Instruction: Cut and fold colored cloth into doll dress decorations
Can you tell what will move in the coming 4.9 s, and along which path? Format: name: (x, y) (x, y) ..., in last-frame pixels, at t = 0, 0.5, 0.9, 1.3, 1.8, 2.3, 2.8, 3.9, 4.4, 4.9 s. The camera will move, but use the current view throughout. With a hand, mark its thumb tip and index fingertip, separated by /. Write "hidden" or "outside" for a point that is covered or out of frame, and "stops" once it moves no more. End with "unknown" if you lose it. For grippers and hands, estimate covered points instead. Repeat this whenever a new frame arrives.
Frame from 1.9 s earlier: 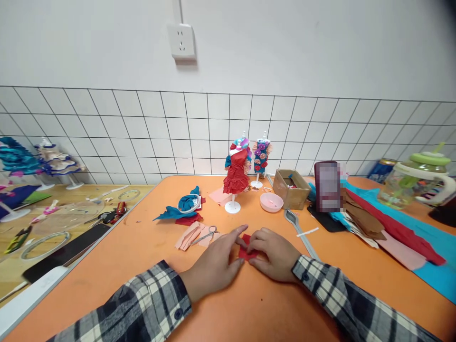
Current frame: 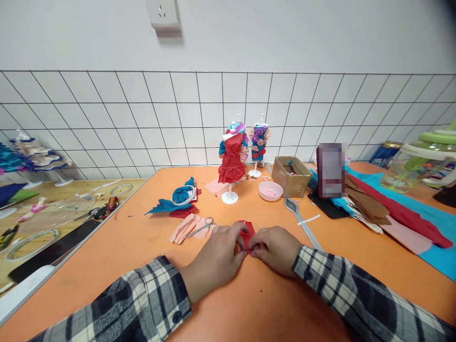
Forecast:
small red cloth piece: (247, 237) (246, 239) (248, 236) (247, 237) (248, 238) (247, 237) (250, 241) (190, 207) (198, 201) (198, 199)
flat teal cloth piece: (162, 206) (162, 206) (162, 206) (162, 206) (162, 206) (162, 206) (162, 206) (174, 205) (160, 209) (177, 197)
crumpled teal cloth: (185, 192) (185, 192) (185, 192) (185, 192) (185, 192) (185, 192) (185, 192) (184, 186) (186, 186) (183, 181)
left hand: (245, 253)/(249, 240) (245, 251)/(251, 234) (245, 249)/(252, 236) (244, 250)/(253, 233) (243, 248)/(251, 230) (242, 250)/(252, 229) (242, 249)/(252, 228) (181, 199)/(180, 183) (190, 200)/(189, 187) (187, 195)/(184, 188)
right hand: (253, 252)/(249, 253) (253, 250)/(250, 253) (252, 249)/(252, 253) (253, 247)/(251, 253) (253, 247)/(252, 251) (253, 247)/(250, 252) (250, 251)/(250, 245) (196, 210)/(196, 208) (198, 208)/(201, 206) (193, 212)/(198, 207)

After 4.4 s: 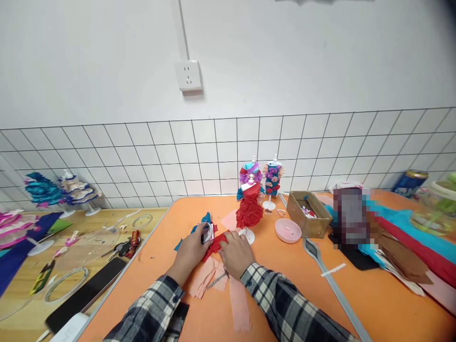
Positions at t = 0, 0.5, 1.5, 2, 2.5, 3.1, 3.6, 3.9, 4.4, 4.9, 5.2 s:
small red cloth piece: (218, 242) (219, 241) (216, 247) (221, 251) stops
flat teal cloth piece: (180, 245) (197, 232) (178, 246) (220, 290) (234, 292) (243, 296) (238, 271) (234, 271) (177, 251) (187, 260) (188, 256)
small silver scissors: (219, 277) (219, 277) (219, 277) hidden hidden hidden hidden hidden (218, 288) (223, 280) (236, 266)
white tape ring: (206, 233) (203, 230) (198, 248) stops
crumpled teal cloth: (205, 222) (205, 219) (199, 248) stops
left hand: (210, 239)/(208, 224) (208, 235)/(203, 226) (181, 253)/(184, 229) (219, 266)/(213, 241) (231, 284)/(226, 251) (234, 293)/(229, 250) (230, 281)/(219, 243) (226, 275)/(225, 250) (174, 250)/(170, 236) (186, 255)/(189, 241) (187, 256)/(189, 241)
right hand: (218, 251)/(221, 247) (214, 256)/(218, 248) (221, 256)/(215, 251) (245, 301)/(235, 273) (251, 288)/(247, 275) (265, 256)/(259, 258) (252, 268)/(259, 258) (250, 270)/(255, 259) (236, 273)/(225, 275) (236, 272)/(226, 266) (242, 265)/(235, 260)

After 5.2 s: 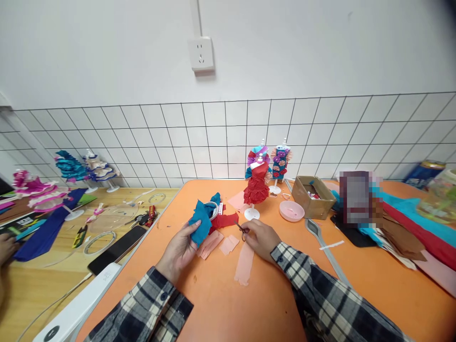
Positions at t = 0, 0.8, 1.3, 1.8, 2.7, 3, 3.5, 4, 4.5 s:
flat teal cloth piece: (200, 223) (183, 213) (204, 211) (207, 215) (211, 218) (207, 217) (241, 290) (247, 278) (261, 303)
small silver scissors: (243, 231) (267, 233) stops
long pink cloth strip: (244, 265) (238, 264) (216, 249) (216, 244) (221, 237) stops
pleated pink cloth piece: (210, 245) (210, 245) (206, 248) (211, 240) (218, 237) (217, 236) (217, 236) hidden hidden
left hand: (199, 224)/(200, 212) (186, 213)/(187, 209) (205, 210)/(195, 196) (207, 215)/(201, 200) (211, 220)/(205, 202) (210, 221)/(203, 199) (243, 287)/(254, 252) (242, 277)/(250, 271) (251, 303)/(264, 302)
right hand: (246, 235)/(241, 231) (239, 256)/(228, 243) (211, 242)/(209, 239) (220, 248)/(220, 240) (227, 240)/(224, 231) (237, 237)/(233, 231) (240, 244)/(239, 243) (296, 231)/(291, 226) (268, 220)/(265, 220)

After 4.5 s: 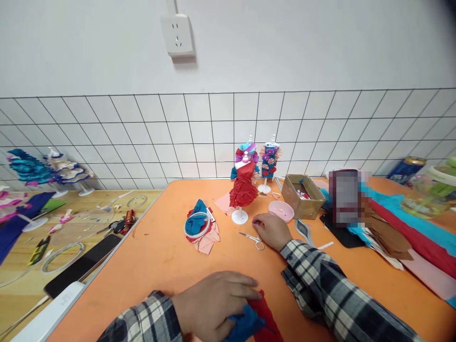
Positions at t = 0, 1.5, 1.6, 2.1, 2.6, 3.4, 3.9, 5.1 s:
flat teal cloth piece: (245, 324) (232, 305) stops
thin white tape strip: (325, 246) (312, 251) stops
left hand: (234, 324)/(250, 322) (223, 305)/(244, 296) (223, 305)/(244, 295) (222, 305)/(245, 294) (223, 302)/(244, 297) stops
right hand: (257, 224)/(254, 224) (310, 237)/(306, 235) (310, 236)/(305, 234) (320, 257)/(315, 256) (316, 251)/(316, 256) (317, 243)/(315, 240) (316, 246)/(313, 229) (313, 258)/(308, 259)

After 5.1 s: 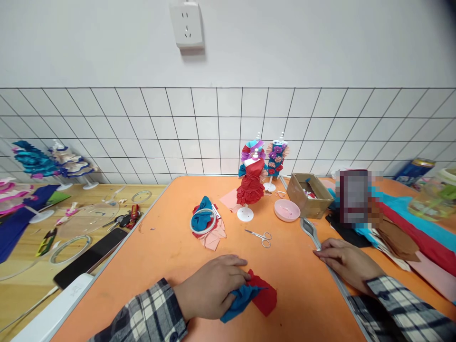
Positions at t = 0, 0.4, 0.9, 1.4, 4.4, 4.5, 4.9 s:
flat teal cloth piece: (241, 299) (241, 300) (241, 301) (241, 299) hidden hidden (232, 319)
thin white tape strip: (318, 250) hidden hidden hidden (328, 247) (327, 248) (329, 261)
right hand: (319, 257)/(313, 258) (321, 261)/(312, 250) (319, 251)/(310, 248) (316, 251)/(308, 238) (338, 249)/(341, 260) (339, 252)/(344, 259) (315, 245)/(310, 237)

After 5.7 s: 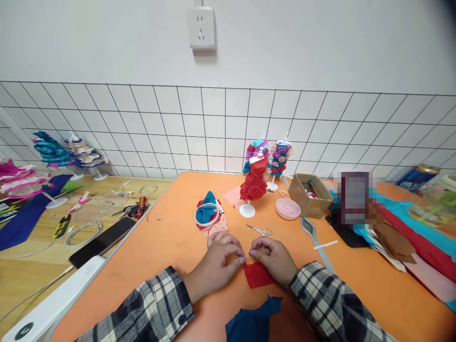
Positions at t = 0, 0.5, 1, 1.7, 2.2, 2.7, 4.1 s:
small red cloth piece: (258, 275) (263, 269) (267, 269) stops
left hand: (246, 258)/(243, 262) (257, 254)/(257, 256) (258, 248)/(260, 240) (261, 255)/(266, 252) (298, 263)/(292, 253) (295, 266)/(291, 253) (295, 264)/(297, 252)
right hand: (248, 251)/(251, 252) (265, 249)/(256, 245) (297, 232)/(292, 231) (307, 249)/(300, 246) (306, 249)/(298, 242) (309, 248)/(303, 249) (309, 230)/(305, 230)

